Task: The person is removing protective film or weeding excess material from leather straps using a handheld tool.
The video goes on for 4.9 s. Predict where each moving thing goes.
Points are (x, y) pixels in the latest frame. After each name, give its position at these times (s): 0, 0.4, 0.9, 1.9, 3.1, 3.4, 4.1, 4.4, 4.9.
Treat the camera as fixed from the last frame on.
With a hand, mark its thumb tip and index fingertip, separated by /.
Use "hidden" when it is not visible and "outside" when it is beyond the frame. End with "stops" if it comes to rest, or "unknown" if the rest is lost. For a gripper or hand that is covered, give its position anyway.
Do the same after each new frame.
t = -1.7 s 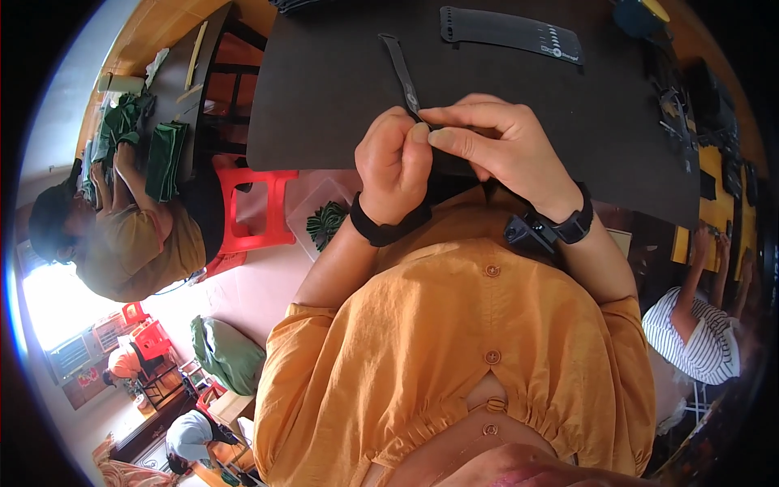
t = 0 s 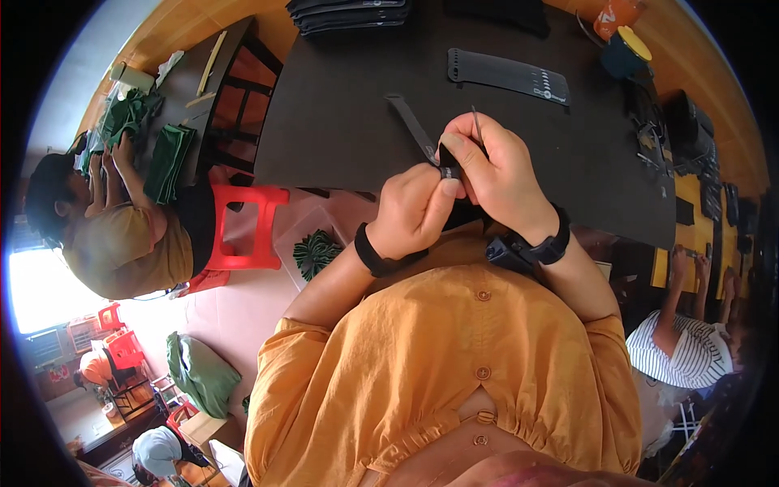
yellow-handled pick tool: (481, 140) (496, 153) (529, 117) (617, 133) (591, 180) (605, 163) (597, 124) stops
gray and black strap with logo: (426, 144) (426, 137) (487, 111) (604, 94) (538, 172) (523, 141) (508, 99) stops
gray and black strap with logo: hidden hidden (474, 162) (475, 157) (376, 97) (376, 97) hidden hidden hidden
left hand: (448, 177)/(448, 191) (452, 172)/(450, 177) (479, 191)/(476, 188) (433, 190)/(443, 201) (475, 167)/(481, 139) (468, 144)/(468, 139) (447, 87)/(437, 93) stops
right hand: (449, 137)/(448, 143) (459, 157)/(443, 150) (490, 94)/(479, 98) (648, 78)/(632, 73) (574, 196)/(546, 177) (578, 149)/(569, 136) (570, 115)/(575, 126) stops

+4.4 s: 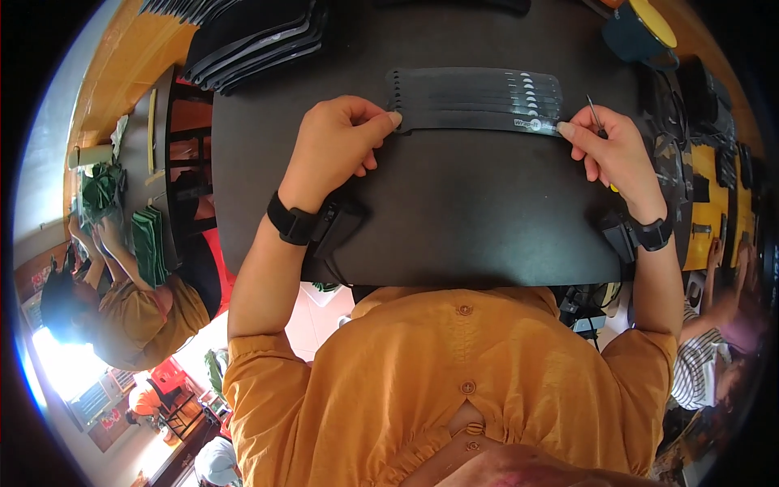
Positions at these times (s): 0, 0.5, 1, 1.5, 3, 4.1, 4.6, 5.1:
yellow-handled pick tool: (601, 135) (598, 134) (596, 131) (609, 151) (443, 255) (417, 228) stops
gray and black strap with logo: hidden hidden hidden (328, 127) (324, 204) (334, 195) stops
left hand: (397, 118)/(386, 125) (394, 118)/(381, 129) (397, 119)/(381, 129) (336, 145)/(318, 133) (375, 241)/(398, 206) (348, 195)/(390, 183) (352, 200)/(392, 192) (361, 201)/(395, 194)
right hand: (564, 126)/(571, 136) (559, 124)/(566, 135) (557, 123)/(567, 133) (577, 135)/(576, 139) (398, 250)/(410, 258) (421, 241)/(424, 231) (421, 241)/(431, 238) (423, 240)/(430, 239)

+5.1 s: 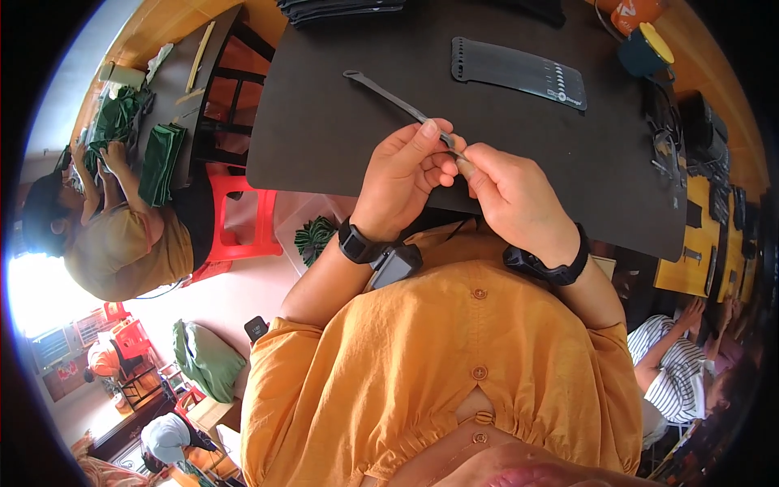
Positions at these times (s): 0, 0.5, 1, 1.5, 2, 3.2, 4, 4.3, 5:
yellow-handled pick tool: (460, 156) (464, 157) (471, 157) (469, 157) (471, 152) (483, 154) (468, 162) (475, 159) (502, 205)
left hand: (422, 121)/(449, 126) (424, 121)/(450, 127) (429, 126)/(453, 132) (434, 127)/(453, 134) (436, 121)/(452, 141) (445, 148)/(441, 145) (453, 144)/(451, 154) (451, 136)/(455, 147) (437, 128)/(445, 147)
right hand: (470, 166)/(474, 171) (472, 168)/(471, 169) (472, 169)/(475, 177) (472, 169)/(481, 178) (473, 163)/(470, 187) (485, 164)/(466, 139) (477, 170)/(457, 149) (480, 168)/(461, 147) (477, 159)/(458, 165)

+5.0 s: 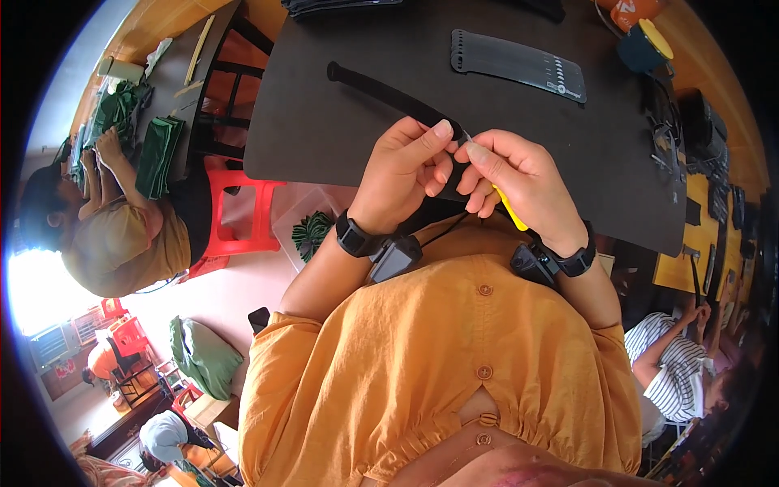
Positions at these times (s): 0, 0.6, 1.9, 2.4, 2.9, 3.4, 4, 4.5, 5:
yellow-handled pick tool: (502, 195) (499, 199) (498, 205) (501, 203) (469, 147) (502, 192) (469, 149) (469, 144) (513, 150)
gray and black strap with logo: (399, 100) (393, 99) (388, 102) (384, 106) (379, 110) (382, 110) (373, 114) (380, 112) (382, 106)
left hand: (436, 118)/(444, 137) (439, 121)/(449, 143) (443, 127)/(448, 147) (447, 135)/(450, 152) (443, 128)/(454, 145) (443, 133)/(453, 151) (442, 132)/(452, 147) (444, 129)/(455, 148) (434, 123)/(438, 146)
right hand: (476, 148)/(458, 155) (476, 146)/(460, 166) (471, 152)/(459, 176) (475, 153)/(470, 181) (477, 155)/(480, 163) (488, 145)/(470, 169) (476, 161)/(476, 179) (493, 166)/(488, 157) (480, 142)/(472, 136)

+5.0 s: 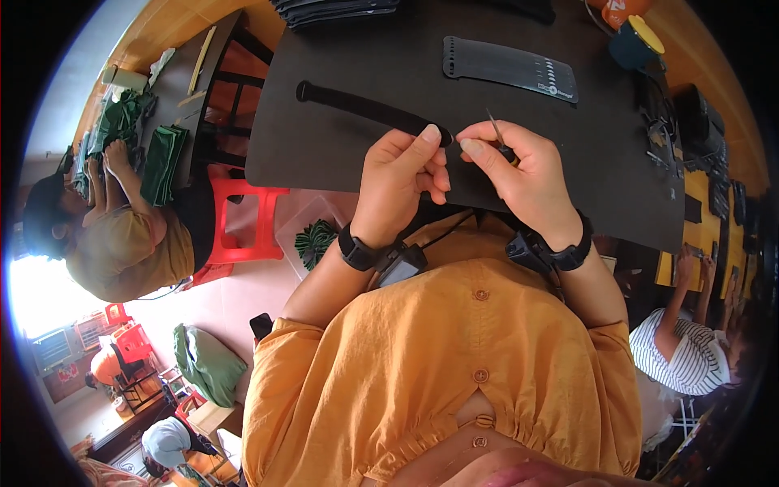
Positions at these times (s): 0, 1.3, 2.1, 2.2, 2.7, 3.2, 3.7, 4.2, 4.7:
yellow-handled pick tool: (505, 150) (484, 164) (477, 164) (476, 164) (471, 163) (452, 167) (452, 143) hidden hidden
gray and black strap with logo: (377, 112) (403, 101) (424, 100) (424, 99) (407, 106) (394, 104) (389, 101) (388, 102) (417, 119)
left hand: (428, 127)/(434, 149) (430, 158)/(424, 144) (413, 165)/(416, 154) (416, 163)/(419, 153) (412, 157)/(415, 150) (413, 153)/(416, 150) (407, 148)/(411, 143) (409, 146)/(415, 139) (398, 149)/(399, 153)
right hand: (473, 144)/(465, 138) (455, 157)/(451, 148) (445, 170)/(435, 159) (447, 165)/(436, 156) (434, 161)/(436, 146) (442, 157)/(432, 140) (428, 144)/(427, 135) (433, 136)/(431, 132) (437, 105)/(440, 100)

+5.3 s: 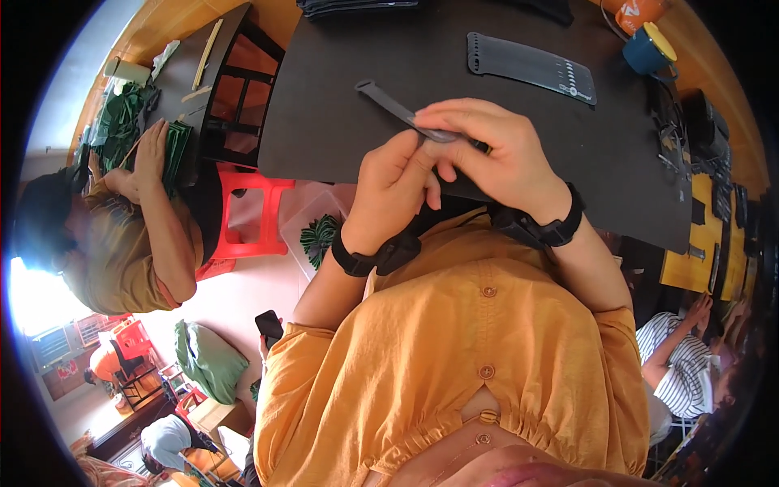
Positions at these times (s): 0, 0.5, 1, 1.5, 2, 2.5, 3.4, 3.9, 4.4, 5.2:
yellow-handled pick tool: (480, 145) (483, 111) (496, 128) (517, 112) (611, 93) (609, 114) (603, 144) (620, 125) stops
gray and black strap with logo: (408, 118) (444, 110) (443, 130) (493, 77) (578, 40) (453, 88) (519, 117) (530, 98) stops
gray and black strap with logo: (436, 136) (448, 152) (415, 122) (447, 133) (469, 138) (382, 109) (484, 148) stops
left hand: (431, 145)/(447, 153) (438, 155)/(454, 150) (447, 157)/(462, 166) (454, 118)/(472, 124) (457, 157)/(470, 161) (368, 106)/(398, 94) (462, 85)/(461, 87) (470, 79)/(458, 84) (466, 81)/(453, 87) (471, 80)/(453, 89)
right hand: (436, 139)/(434, 116) (447, 105)/(450, 92) (447, 126)/(449, 113) (468, 101)/(468, 102) (610, 14)/(610, 38) (486, 112)/(487, 96) (575, 150)/(572, 148) (595, 117)/(596, 128) stops

